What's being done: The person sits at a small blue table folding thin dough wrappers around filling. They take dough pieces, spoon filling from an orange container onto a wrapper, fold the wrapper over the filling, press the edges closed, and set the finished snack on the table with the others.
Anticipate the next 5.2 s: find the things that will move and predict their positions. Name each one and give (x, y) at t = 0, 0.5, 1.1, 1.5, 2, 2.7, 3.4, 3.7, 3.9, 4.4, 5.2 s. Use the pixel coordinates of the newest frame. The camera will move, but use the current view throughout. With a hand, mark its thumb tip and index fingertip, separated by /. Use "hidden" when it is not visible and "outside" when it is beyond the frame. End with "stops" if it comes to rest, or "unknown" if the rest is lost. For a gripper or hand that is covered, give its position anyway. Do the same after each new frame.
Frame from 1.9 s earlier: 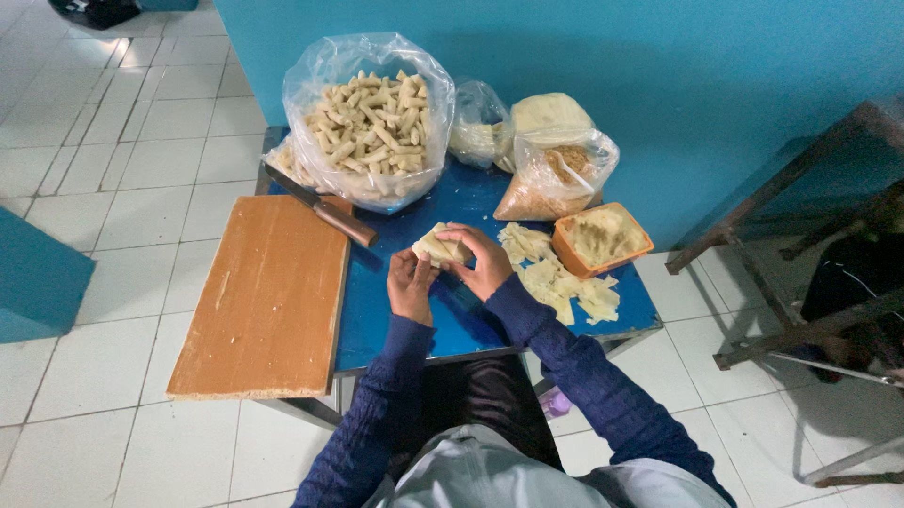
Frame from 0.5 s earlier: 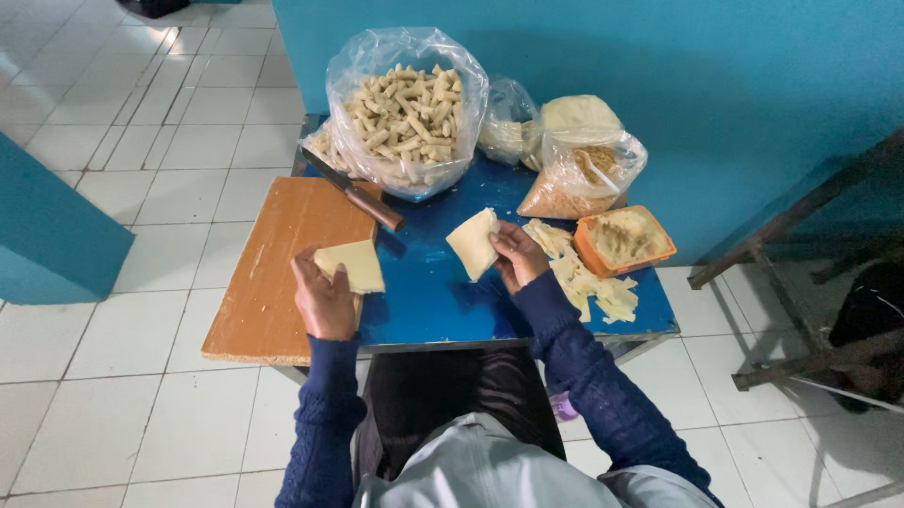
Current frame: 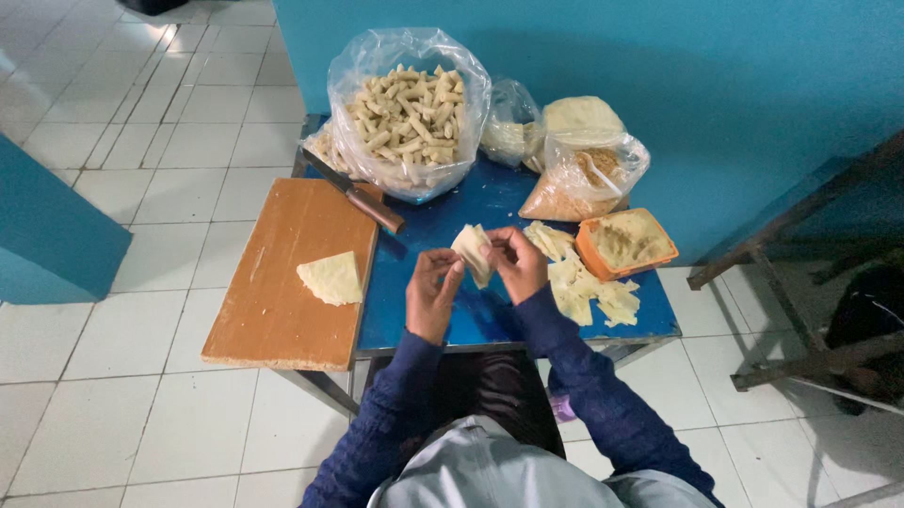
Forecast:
wedge-shaped stack of dough wrappers: (473, 253) (463, 261) (451, 281) (438, 284) (449, 273) (448, 286) (433, 281) (443, 278) (444, 273) (442, 287) (440, 280)
thin dough wrapper: hidden hidden (491, 254) (463, 244) (464, 240) (464, 240) (464, 240) (464, 240) (464, 240) (464, 240) hidden
left hand: (461, 264)/(453, 255) (460, 266)/(456, 259) (439, 275)/(436, 270) (411, 281)/(421, 277) (439, 278)/(441, 278) (427, 285)/(432, 280) (412, 279)/(416, 278) (425, 279)/(422, 279) (431, 274)/(437, 275) (430, 286)/(427, 283) (434, 279)/(437, 270)
right hand: (481, 246)/(485, 237) (481, 268)/(479, 260) (501, 230)/(494, 230) (463, 257)/(461, 252) (454, 285)/(461, 269) (488, 246)/(482, 244) (467, 268)/(467, 261) (470, 261)/(467, 255) (451, 289)/(458, 275) (484, 249)/(481, 251) (470, 270)/(469, 266)

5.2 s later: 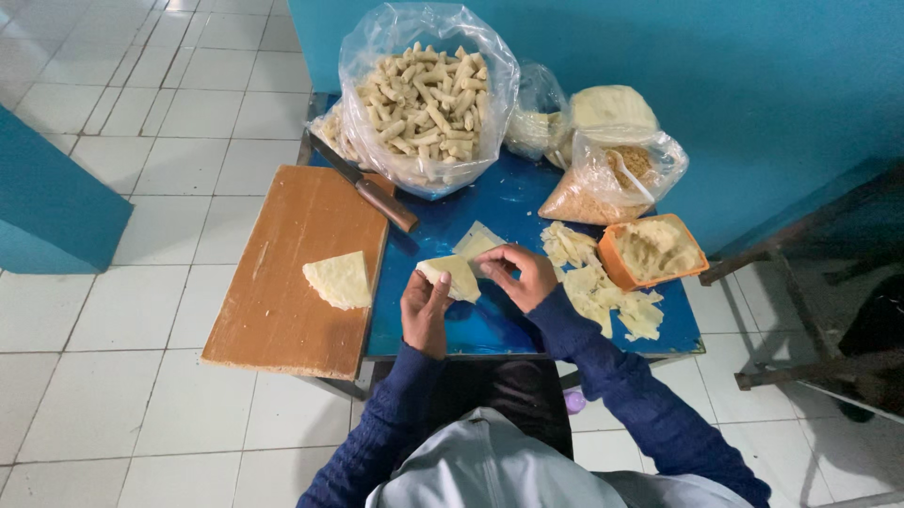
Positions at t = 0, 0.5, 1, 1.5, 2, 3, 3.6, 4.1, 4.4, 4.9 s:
wedge-shaped stack of dough wrappers: (451, 275) (459, 281) (462, 283) (433, 282) (438, 283) (461, 291) (432, 290) (435, 290) (448, 287) (461, 293)
thin dough wrapper: hidden (469, 275) (470, 278) (516, 229) (483, 255) (481, 251) hidden hidden hidden hidden
thin dough wrapper: hidden hidden hidden hidden hidden (480, 283) (487, 258) stops
left hand: (444, 275)/(447, 265) (461, 282)/(461, 266) (463, 284)/(459, 281) (418, 283)/(419, 271) (430, 283)/(431, 272) (456, 286)/(452, 285) (418, 287)/(416, 288) (422, 286)/(420, 288) (434, 282)/(434, 285) (448, 288)/(448, 293)
right hand: (482, 266)/(481, 261) (478, 274)/(478, 280) (488, 270)/(486, 271) (519, 221)/(521, 220) (483, 278)/(484, 270) (503, 265)/(499, 267) (500, 265)/(498, 260) (495, 293)/(489, 284) (493, 282)/(484, 271) (490, 274)/(488, 277)

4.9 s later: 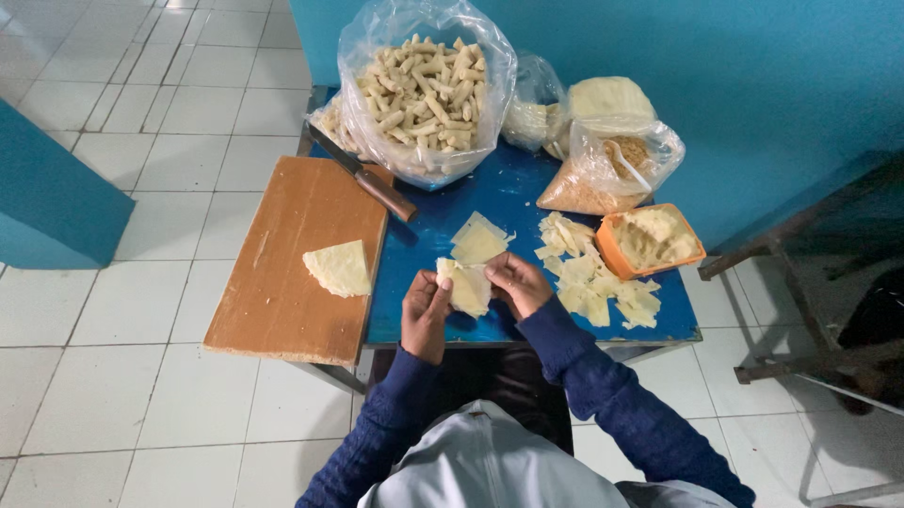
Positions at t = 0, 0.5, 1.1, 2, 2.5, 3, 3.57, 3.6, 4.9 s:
wedge-shaped stack of dough wrappers: (460, 285) (434, 286) (443, 278) (457, 287) (427, 283) (452, 274) (469, 285) stops
thin dough wrapper: (473, 284) (518, 232) (485, 264) hidden hidden hidden hidden hidden hidden
left hand: (447, 279)/(447, 285) (412, 281)/(411, 282) (418, 279)/(424, 279) (454, 282)/(444, 282) (409, 279)/(406, 273) (432, 279)/(432, 280) (454, 281)/(455, 281) (455, 281)/(456, 282) (472, 286)/(461, 278)
right hand: (489, 266)/(488, 269) (527, 236)/(529, 231) (491, 299)/(488, 285) (502, 271)/(501, 274) (506, 283)/(497, 271) (493, 292)/(488, 283) (490, 272)/(484, 276) (490, 272)/(484, 276) (483, 285)/(482, 279)

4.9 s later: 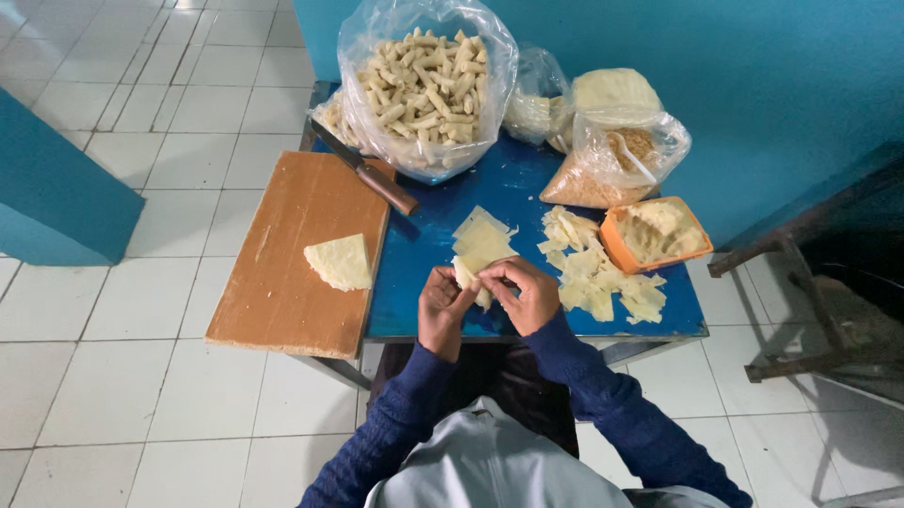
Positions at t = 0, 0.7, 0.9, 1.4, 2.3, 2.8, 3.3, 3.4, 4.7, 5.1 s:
wedge-shaped stack of dough wrappers: (470, 281) (467, 286) (467, 283) (464, 283) (438, 297) (430, 289) (411, 291) stops
thin dough wrapper: hidden hidden hidden (468, 281) (516, 244) (489, 278) (498, 280) stops
left hand: (475, 282)/(464, 274) (468, 291)/(452, 271) (474, 288)/(455, 272) (468, 292)/(459, 272) (430, 278)/(424, 274) (424, 291)/(414, 254) (491, 336)/(488, 299) (492, 333)/(488, 296) (490, 328)/(483, 289) (492, 322)/(478, 278)
right hand: (486, 280)/(485, 274) (485, 288)/(480, 275) (486, 287)/(483, 274) (480, 289)/(479, 275) (527, 259)/(528, 254) (505, 305)/(492, 295) (671, 256)/(638, 236) (696, 261)/(678, 237) (616, 272)/(588, 244) (530, 281)/(489, 264)

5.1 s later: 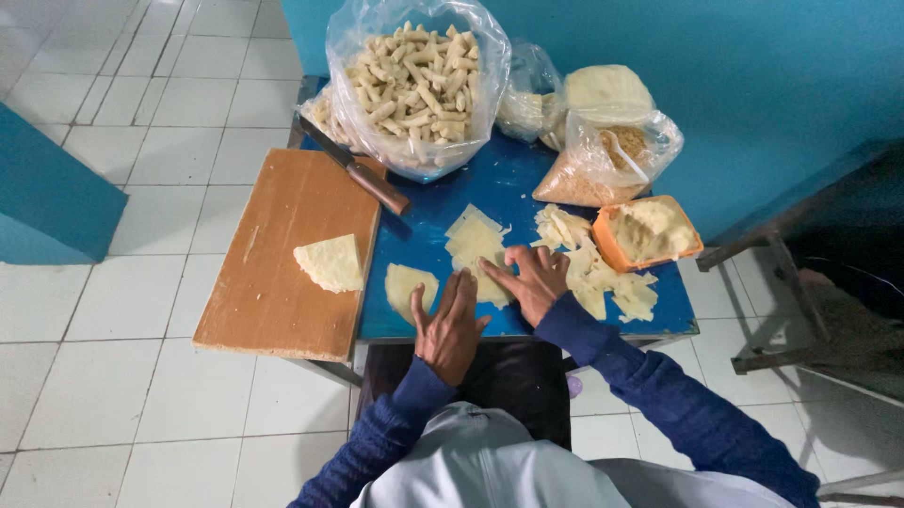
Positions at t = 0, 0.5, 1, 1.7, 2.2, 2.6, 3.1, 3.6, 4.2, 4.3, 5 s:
left hand: (485, 320)/(471, 276) (480, 300)/(464, 266) (490, 304)/(464, 259) (492, 289)/(468, 263) (492, 285)/(468, 262) (494, 283)/(468, 258) (494, 273)/(468, 246) (494, 273)/(468, 249) (486, 267)/(461, 241) (484, 265)/(459, 243) (473, 259)/(456, 227)
right hand: (523, 278)/(482, 261) (518, 290)/(478, 269) (521, 269)/(486, 238) (527, 237)/(488, 214) (516, 229)/(468, 219) (510, 228)/(459, 202) (502, 240)/(458, 218) (508, 225)/(462, 217) (674, 236)/(636, 226) (701, 264)/(666, 249) (571, 240)/(522, 218)

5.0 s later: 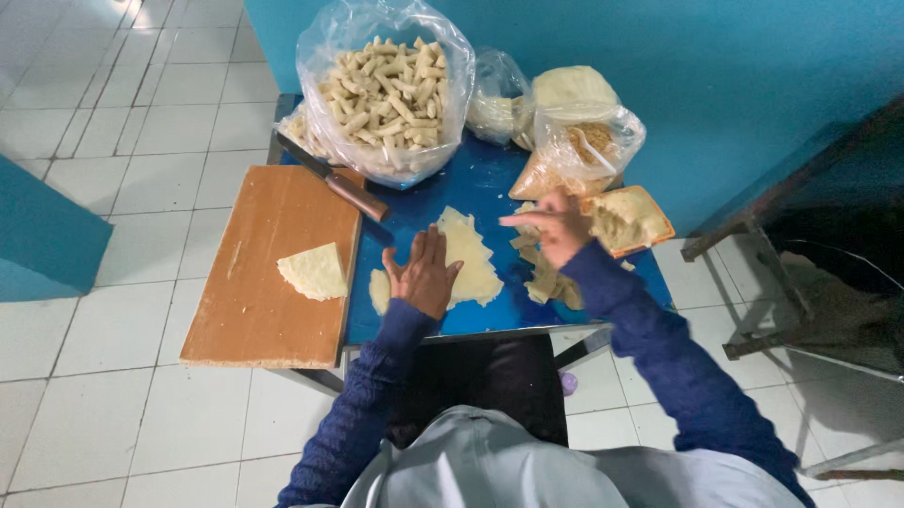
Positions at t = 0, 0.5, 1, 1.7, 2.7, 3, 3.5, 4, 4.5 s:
white plastic spoon: (599, 155) (599, 155) (595, 147) (614, 148) (497, 281) (492, 288) (555, 234) (601, 164) (601, 164)
left hand: (458, 263)/(439, 232) (461, 263)/(439, 238) (451, 288)/(434, 269) (448, 297)/(435, 290) (456, 305)/(443, 297) (454, 300)/(449, 298) (464, 293)/(457, 289) (473, 309)/(460, 285) (474, 309)/(465, 283)
right hand: (553, 237)/(503, 219) (506, 200)/(484, 181) (609, 154)/(606, 146) (630, 153)/(627, 150) (525, 284)/(514, 280) (532, 294)/(510, 283) (586, 249)/(574, 241) (557, 225)/(543, 215) (505, 289)/(506, 279)

